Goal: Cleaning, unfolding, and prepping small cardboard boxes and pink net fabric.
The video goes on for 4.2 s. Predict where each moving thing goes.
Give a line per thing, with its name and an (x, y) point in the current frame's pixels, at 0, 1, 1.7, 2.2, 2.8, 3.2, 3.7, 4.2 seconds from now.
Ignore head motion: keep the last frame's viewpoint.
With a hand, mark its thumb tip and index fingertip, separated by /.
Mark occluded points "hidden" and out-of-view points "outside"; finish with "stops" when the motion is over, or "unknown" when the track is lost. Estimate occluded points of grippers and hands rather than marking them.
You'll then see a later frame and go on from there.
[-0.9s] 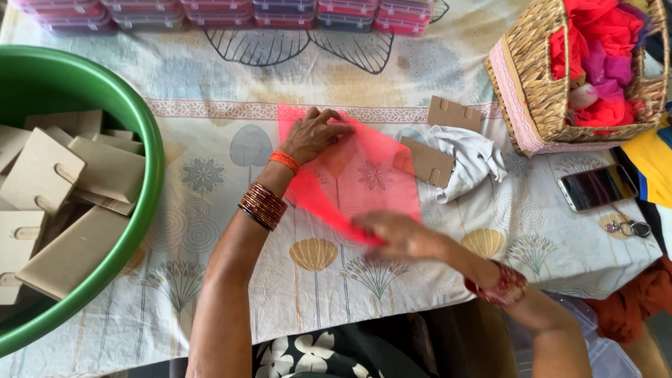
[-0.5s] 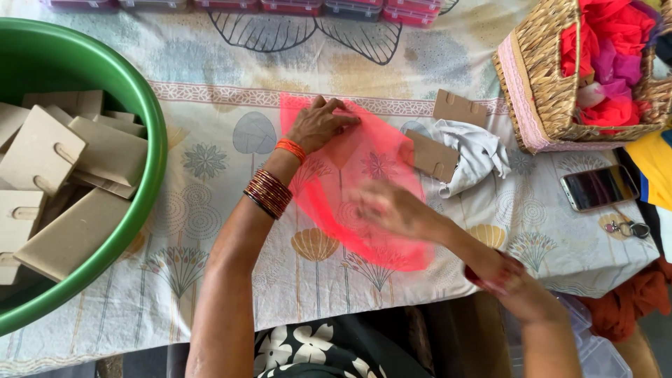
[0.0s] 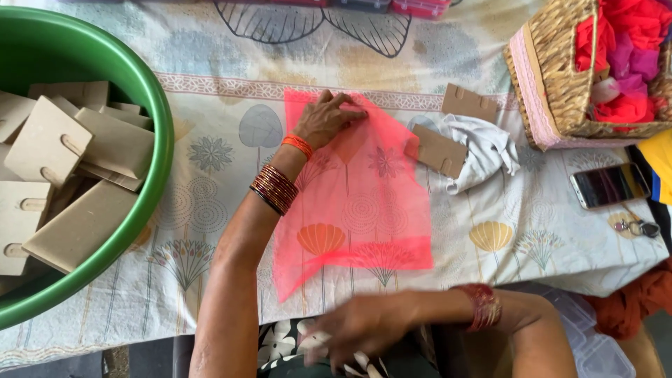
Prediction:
pink net fabric: (355, 189) (350, 177) (344, 162) (338, 159) (340, 168) (343, 194) (352, 200) (356, 178)
left hand: (346, 122)/(365, 116) (354, 270)/(341, 249) (332, 256)/(323, 234) (317, 226)/(315, 220) (311, 241)/(313, 236) (315, 274)/(310, 264) (290, 109)/(273, 78) (282, 72)/(274, 73)
right hand: (343, 349)/(316, 347) (402, 251)/(401, 241) (408, 205)/(404, 204) (396, 220)/(397, 209) (418, 228)/(418, 221) (414, 271)/(411, 259) (403, 141)/(398, 116) (410, 89)/(405, 86)

